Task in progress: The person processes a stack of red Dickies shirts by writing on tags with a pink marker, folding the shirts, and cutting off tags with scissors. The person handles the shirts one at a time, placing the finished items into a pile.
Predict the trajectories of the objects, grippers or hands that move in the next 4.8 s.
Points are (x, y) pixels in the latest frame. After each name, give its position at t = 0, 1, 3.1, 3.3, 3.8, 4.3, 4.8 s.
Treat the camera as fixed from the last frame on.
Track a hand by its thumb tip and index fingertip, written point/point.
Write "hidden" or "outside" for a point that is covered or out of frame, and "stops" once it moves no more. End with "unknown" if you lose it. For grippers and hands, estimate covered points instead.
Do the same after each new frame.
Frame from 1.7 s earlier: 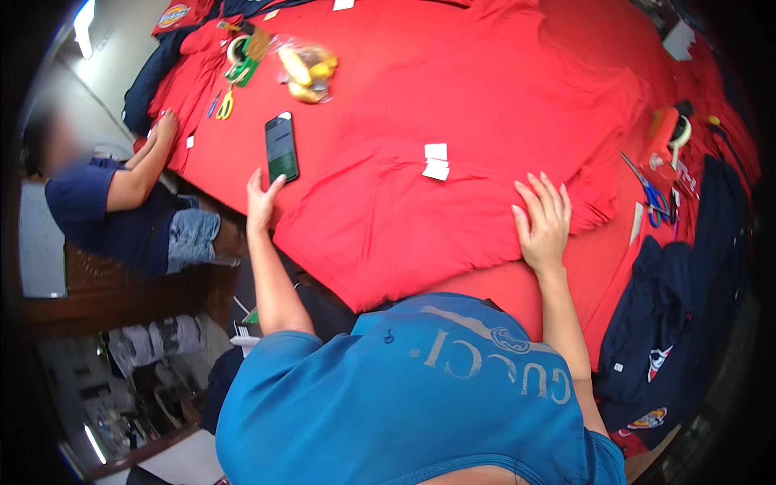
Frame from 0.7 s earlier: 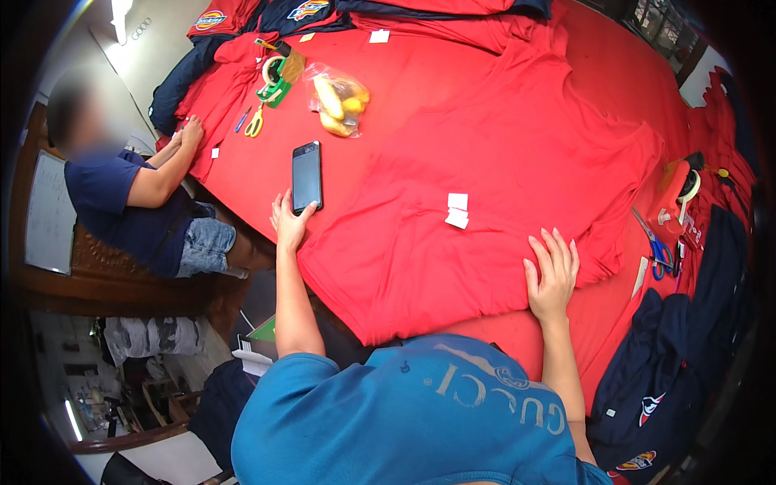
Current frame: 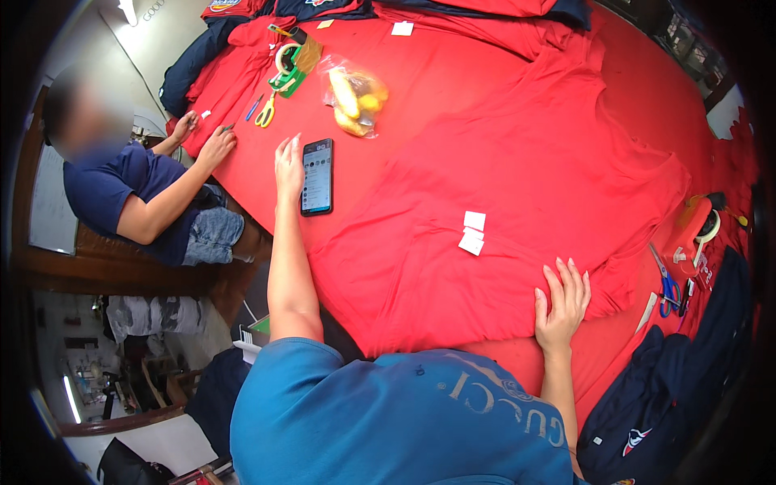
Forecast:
black smartphone: (316, 177) (316, 177) (316, 177) (316, 177) (316, 177) (304, 176) (482, 374)
left hand: (295, 140)/(297, 135) (324, 209)/(298, 189) (307, 167)/(296, 173) (291, 160)/(285, 161) (303, 158)/(296, 166) (316, 171)/(291, 152) (420, 322)/(497, 258)
right hand: (540, 292)/(547, 270) (541, 291)/(548, 269) (541, 292)/(548, 270) (541, 292)/(548, 270) (541, 291)/(548, 270) (526, 282)/(536, 254) (445, 352)/(479, 306)

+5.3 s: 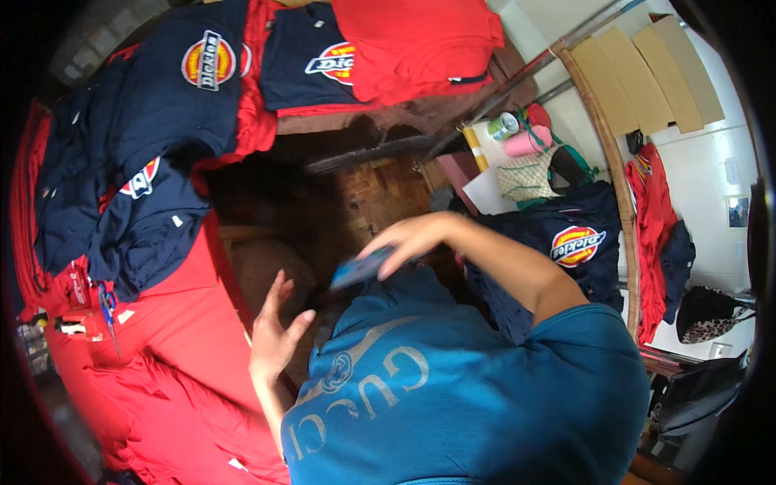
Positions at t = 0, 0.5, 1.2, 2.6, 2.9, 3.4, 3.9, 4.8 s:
black smartphone: (361, 268) (570, 179) hidden hidden hidden hidden hidden hidden
pink marker: hidden hidden hidden (85, 264) (86, 257) (85, 325) (150, 437) (230, 455)
stack of red sleeveless shirts: (176, 424) (176, 424) (176, 424) (205, 439) (211, 439) (225, 469) (225, 469) (227, 476)
left hand: (312, 322)/(277, 276) (251, 380)/(216, 386) (244, 435)/(234, 459) (308, 445)/(322, 461) (300, 439)/(306, 435) (267, 456)/(262, 463) (255, 457)/(246, 462) (248, 474)/(247, 469)
right hand: (389, 277)/(367, 261) (562, 179)/(574, 176) (536, 166)/(540, 166) (81, 267)/(70, 262) (89, 280)/(83, 264) (81, 340)/(83, 344) (138, 440)/(162, 448) (232, 464)/(225, 460)

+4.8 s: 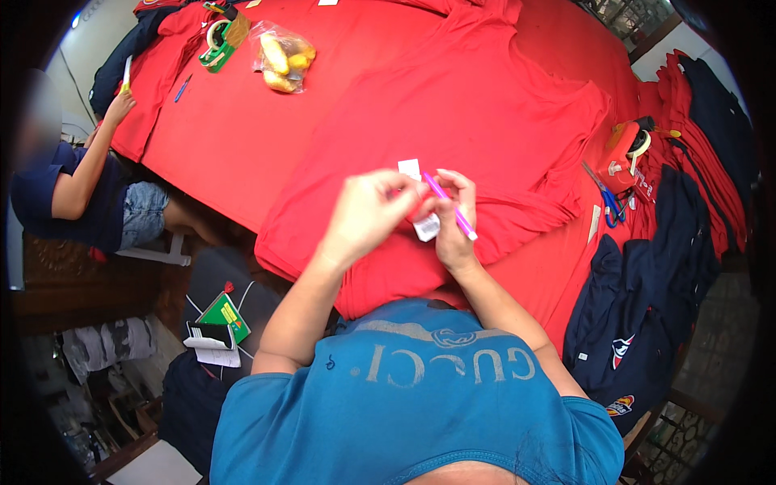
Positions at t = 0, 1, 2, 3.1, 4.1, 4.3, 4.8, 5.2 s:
pink marker: (450, 206) (455, 216) (478, 221) (484, 230) (485, 211) (477, 236) (483, 249) (485, 256)
stack of red sleeveless shirts: (430, 148) (432, 147) (438, 151) (436, 147) (437, 154) (441, 162) (439, 169) (437, 174)
left hand: (406, 180)/(409, 177) (420, 205)/(419, 206) (441, 214)/(442, 211) (408, 174)/(404, 160) (434, 207)/(433, 206) (444, 250)/(445, 246) (428, 211)/(426, 207) (437, 231)/(437, 227)
right hand: (444, 200)/(443, 172) (450, 210)/(449, 183) (465, 212)/(472, 193) (475, 221)/(474, 200) (467, 203)/(474, 178) (472, 231)/(473, 199) (470, 231)/(462, 230) (472, 237)/(466, 230)

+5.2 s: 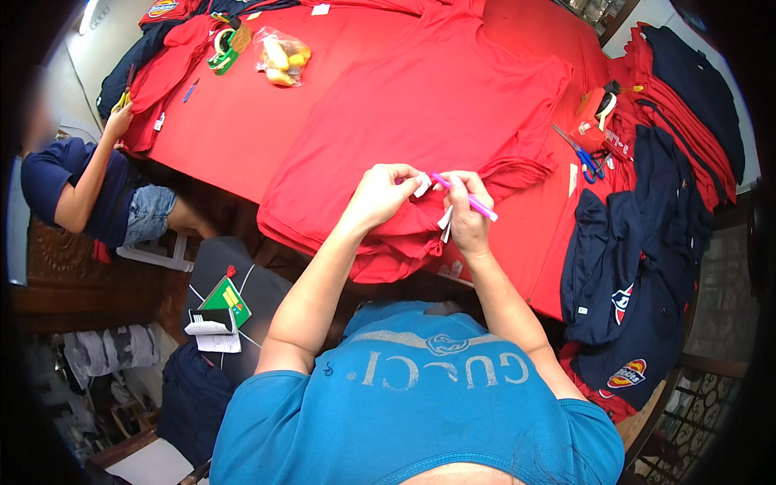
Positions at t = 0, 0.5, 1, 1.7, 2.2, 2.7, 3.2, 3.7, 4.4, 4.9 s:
pink marker: (464, 198) (492, 229) (520, 252) (512, 258) (506, 263) (521, 263) (522, 278) (516, 228) (497, 250) (520, 299)
stack of red sleeveless shirts: (415, 131) (415, 141) (417, 160) (417, 168) (418, 168) (421, 167) (421, 163) (423, 136) (414, 155) (427, 148)
left hand: (420, 180)/(420, 181) (433, 245)/(433, 227) (444, 311)/(439, 266) (449, 257)/(452, 233) (444, 237)/(444, 236) (485, 281)/(485, 275) (481, 336)/(475, 284) (380, 188)/(380, 179) (377, 203)/(356, 175) (433, 264)/(444, 238)
right hand: (450, 181)/(444, 176) (486, 225)/(485, 201) (527, 253)/(512, 221) unknown

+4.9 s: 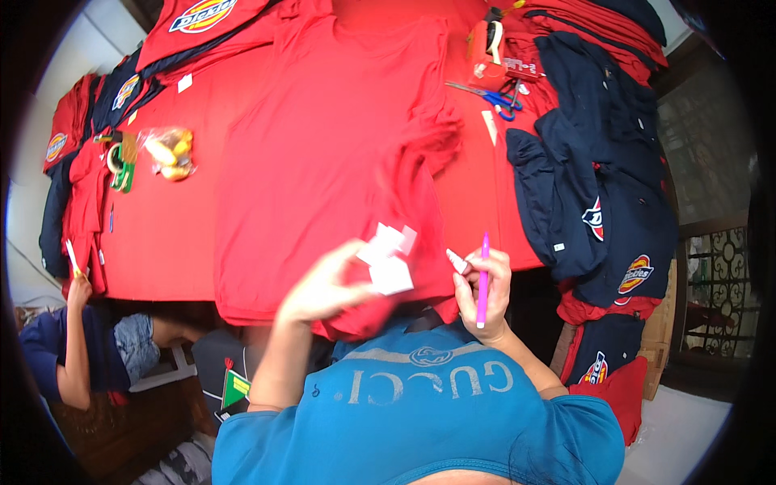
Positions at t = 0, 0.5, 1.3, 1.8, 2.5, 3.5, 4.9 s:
pink marker: (484, 281) (515, 175) (534, 172) (536, 174) (492, 149) (551, 153) (541, 184)
stack of red sleeveless shirts: (333, 170) (358, 158) (350, 164) stops
paper notepad: hidden hidden (509, 139) (509, 139) (493, 144) (507, 147) hidden
left hand: (383, 291)/(384, 258) (483, 169)/(482, 164) (483, 131)/(471, 121) (457, 115)/(457, 99) (460, 126)/(462, 118) (464, 112)/(460, 117) (476, 165)/(488, 115)
right hand: (460, 275)/(477, 258) (501, 178)/(507, 159) (521, 175)/(527, 159) (522, 176)/(528, 160) (469, 164)/(484, 136) (530, 147)/(534, 138) (528, 168)/(519, 177)

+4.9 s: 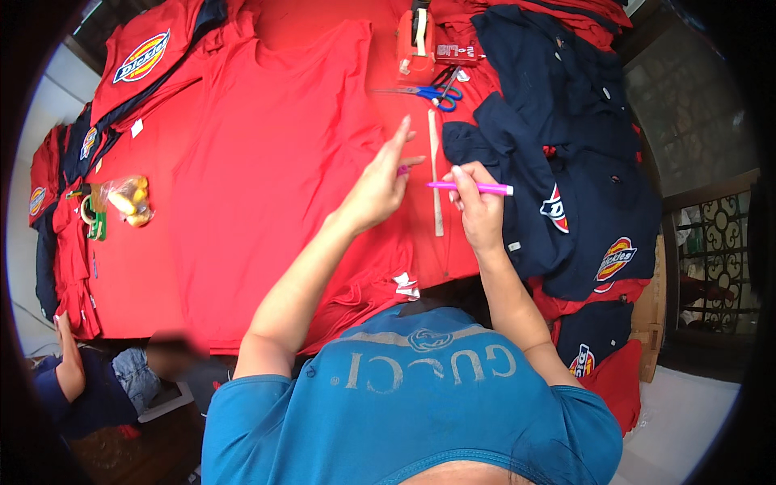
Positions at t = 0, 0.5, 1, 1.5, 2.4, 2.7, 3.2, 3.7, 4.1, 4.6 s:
pink marker: (470, 187) (386, 217) (432, 149) (430, 173) stops
folded bundle of red shirts: (618, 382) (618, 382) (618, 382) (618, 382) (620, 431) (622, 431) (623, 426) (591, 345) (252, 227) (244, 226)
left hand: (402, 173)/(406, 117) (380, 228)/(356, 180) (399, 330)/(415, 298) (484, 370)/(510, 360) (608, 397)/(604, 389) (607, 395)/(596, 395) (605, 402)/(601, 410) (559, 300)/(571, 297) (174, 252)/(189, 232) (284, 229)/(262, 211)
right hand: (456, 169)/(448, 181) (372, 214)/(382, 216) (416, 161)/(436, 150) (559, 393)/(582, 395) (564, 423)/(600, 420) (601, 449)/(614, 447) (580, 471)/(598, 461) outside (295, 340)/(258, 341) (284, 183)/(284, 171)

